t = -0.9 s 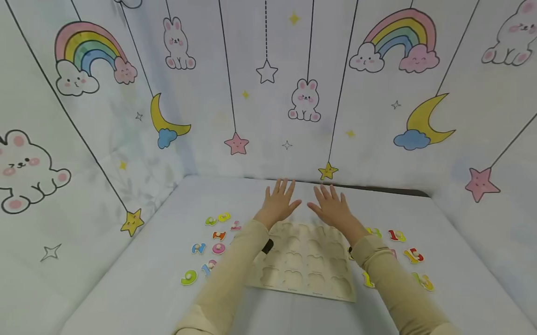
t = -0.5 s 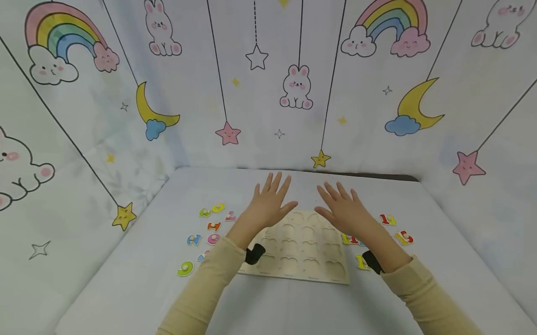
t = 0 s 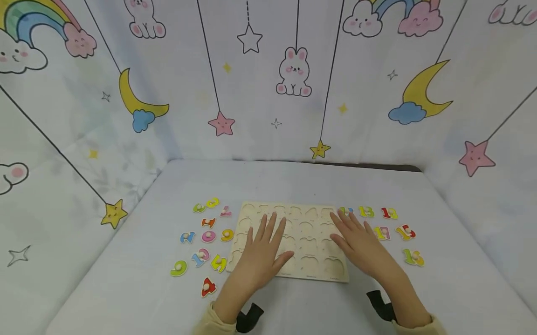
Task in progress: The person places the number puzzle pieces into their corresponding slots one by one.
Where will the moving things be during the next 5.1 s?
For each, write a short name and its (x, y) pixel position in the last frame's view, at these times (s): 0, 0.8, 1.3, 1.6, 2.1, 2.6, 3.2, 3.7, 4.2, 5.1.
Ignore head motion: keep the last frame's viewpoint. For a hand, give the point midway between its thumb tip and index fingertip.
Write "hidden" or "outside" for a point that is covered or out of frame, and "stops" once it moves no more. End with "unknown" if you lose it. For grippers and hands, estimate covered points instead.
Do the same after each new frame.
yellow-green number 19 piece: (362, 261) (362, 261) (362, 261) (361, 260) (360, 261) (353, 253) (307, 262) stops
pink-yellow number 14 piece: hidden hidden hidden hidden hidden hidden (383, 256) (383, 256) (385, 260) (308, 236)
left hand: (290, 236) (267, 262) (258, 246) (258, 244) (241, 236) stops
right hand: (332, 226) (363, 251) (364, 255) (363, 257) (362, 258) (353, 253) (307, 261) (308, 263) (387, 254) (311, 239)

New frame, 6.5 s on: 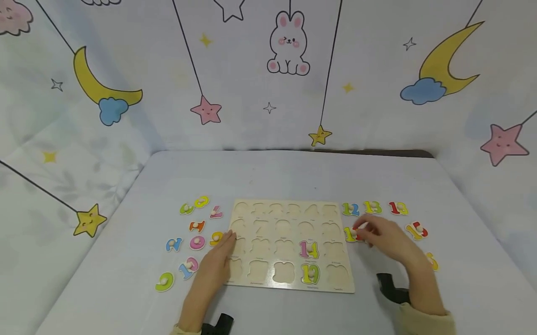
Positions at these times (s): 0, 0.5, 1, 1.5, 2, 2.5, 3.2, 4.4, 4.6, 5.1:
green-yellow number 16 piece: (432, 262) (372, 259) (314, 256) (259, 253) (230, 267) stops

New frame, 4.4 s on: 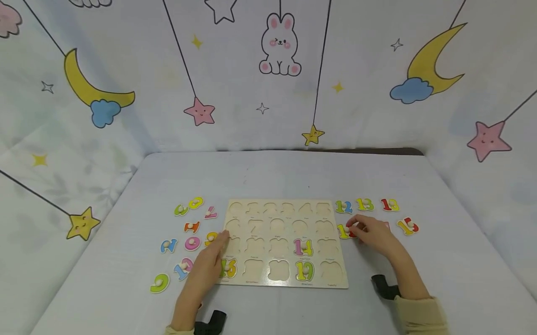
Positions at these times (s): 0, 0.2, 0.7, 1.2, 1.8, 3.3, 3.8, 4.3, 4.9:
yellow-red number 11 piece: (345, 232) (345, 232) (346, 221) (249, 235) (229, 245) stops
blue-pink number 20 piece: (364, 231) (364, 231) (364, 231) (364, 231) (364, 231) (364, 231) (363, 233) (342, 246) (329, 271)
right hand: (349, 231) (347, 233) (343, 222) (251, 236) (230, 245) (363, 222) (365, 233) (345, 246) (332, 271)

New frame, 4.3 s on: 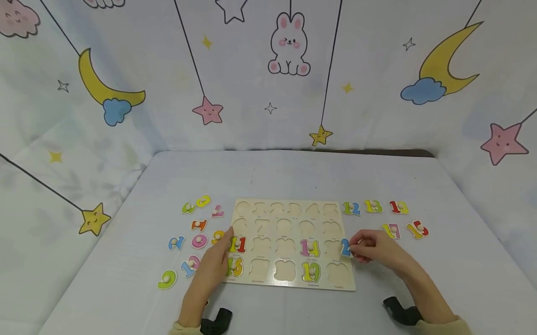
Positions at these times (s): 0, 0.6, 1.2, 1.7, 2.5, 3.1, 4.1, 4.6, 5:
blue-pink number 20 piece: (349, 248) (336, 272) stops
yellow-pink number 17 piece: (391, 231) (391, 231) (391, 231) (388, 231) (332, 221) (256, 265) (258, 268) stops
right hand: (352, 248) (338, 273) (358, 249) (390, 231) (333, 224) (260, 265) (318, 227) (419, 222) (415, 227)

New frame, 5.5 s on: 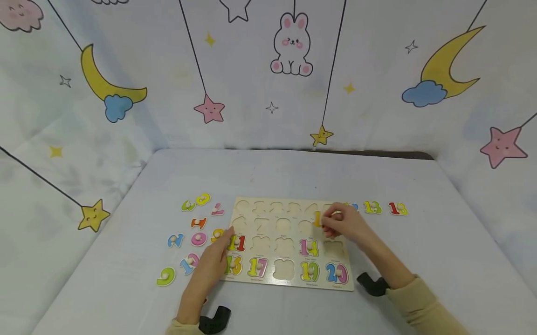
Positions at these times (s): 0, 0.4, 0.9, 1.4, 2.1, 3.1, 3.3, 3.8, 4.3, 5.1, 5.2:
yellow-red number 15 piece: (321, 219) (303, 233) (331, 249) stops
green-blue number 12 piece: (354, 207) (354, 207) (354, 207) (354, 207) (350, 210) (258, 243) stops
right hand: (326, 221) (306, 235) (334, 250) (336, 244) (350, 209) (259, 242) (260, 244) (258, 245) (306, 218) (370, 207) (367, 207)

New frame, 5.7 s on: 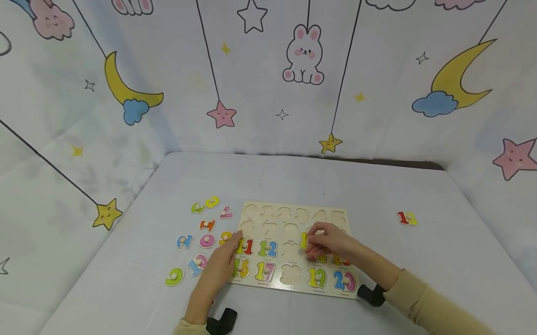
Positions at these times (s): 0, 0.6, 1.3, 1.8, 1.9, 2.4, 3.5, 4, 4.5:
yellow-green number 13 piece: (307, 241) (289, 250) stops
red-yellow number 18 piece: (407, 218) (407, 218) (407, 218) (407, 218) (408, 218) (398, 221) (289, 272) (289, 274) (291, 275)
right hand: (310, 239) (291, 249) (297, 244) (404, 209) (411, 212) (401, 222) (290, 272) (289, 275) (302, 259)

